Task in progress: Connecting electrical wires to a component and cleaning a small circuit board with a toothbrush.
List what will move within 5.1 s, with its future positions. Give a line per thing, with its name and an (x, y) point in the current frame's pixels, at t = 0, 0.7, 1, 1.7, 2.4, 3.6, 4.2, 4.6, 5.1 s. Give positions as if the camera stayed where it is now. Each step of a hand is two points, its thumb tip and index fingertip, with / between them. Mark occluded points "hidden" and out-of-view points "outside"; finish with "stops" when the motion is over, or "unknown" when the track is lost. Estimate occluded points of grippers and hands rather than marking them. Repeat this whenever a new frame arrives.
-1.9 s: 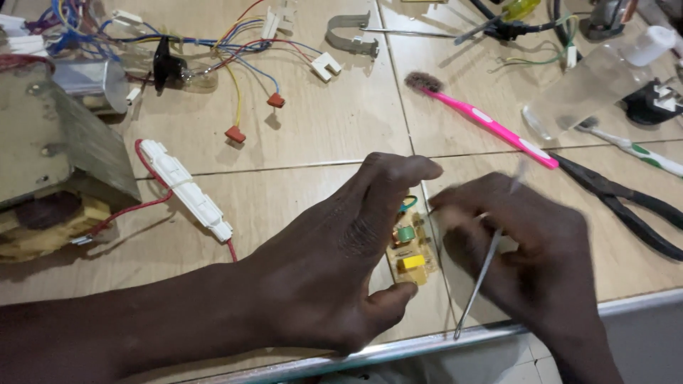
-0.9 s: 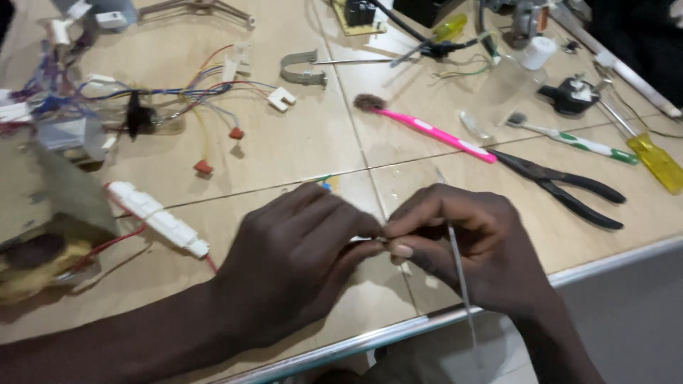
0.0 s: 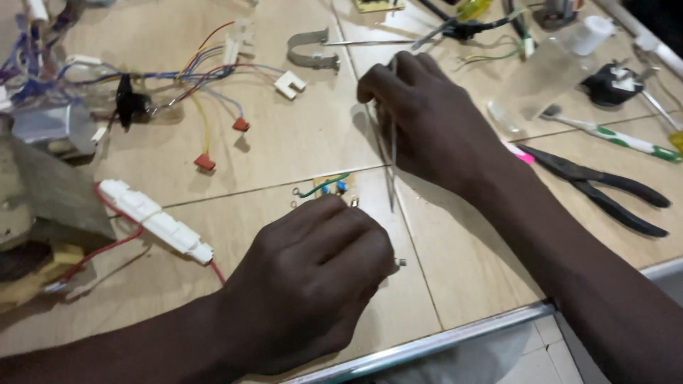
pink toothbrush: (519, 154) (408, 120) (424, 123) (515, 191) (466, 263) (508, 264) (464, 268) (467, 286) (556, 246)
thin metal screwdriver shaft: (393, 133) (356, 144) stops
small white fuse: (399, 262) (382, 241) (414, 203) (421, 186) hidden (425, 201) hidden hidden hidden
left hand: (380, 248)/(371, 271) (400, 255)/(395, 234) (416, 205)/(425, 196) (414, 189)/(418, 186) (416, 209)/(418, 207) (420, 209)/(412, 210) (425, 227)/(405, 229) (427, 232)/(410, 238) (442, 259)/(420, 249)
right hand: (381, 118)/(365, 97) (432, 103)/(429, 99) (441, 115)/(442, 111) (514, 154)/(492, 117) (498, 246)/(475, 222) (497, 277)/(507, 227) (479, 325)/(472, 251) (473, 315)/(468, 256) (457, 245)/(453, 240)

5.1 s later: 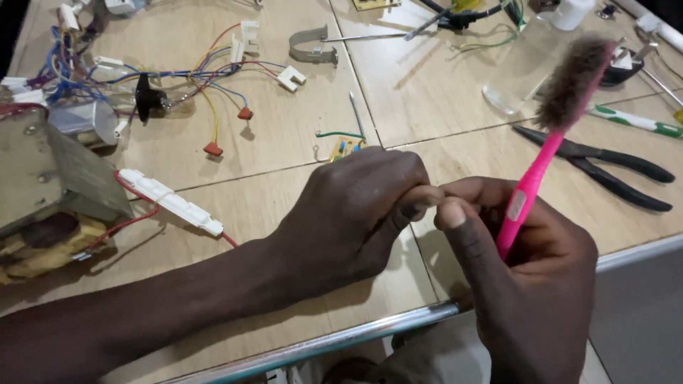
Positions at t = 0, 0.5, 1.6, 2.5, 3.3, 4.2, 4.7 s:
pink toothbrush: (534, 176) (557, 172) (470, 205) (490, 223) (500, 245) (485, 236) (512, 259)
small white fuse: hidden (450, 196) (412, 152) (415, 164) (405, 160) (422, 183) (432, 196)
left hand: (429, 196)/(414, 203) (441, 196)/(445, 194) (410, 166)/(423, 140) (415, 172)/(437, 161) (420, 176)/(431, 173) (415, 198)/(416, 228) (418, 194)/(430, 217)
right hand: (453, 204)/(450, 202) (470, 194)/(455, 212) (483, 250)/(476, 207) (512, 267)/(506, 231) (526, 290)/(507, 252) (506, 273)/(496, 245) (548, 297)/(533, 258)

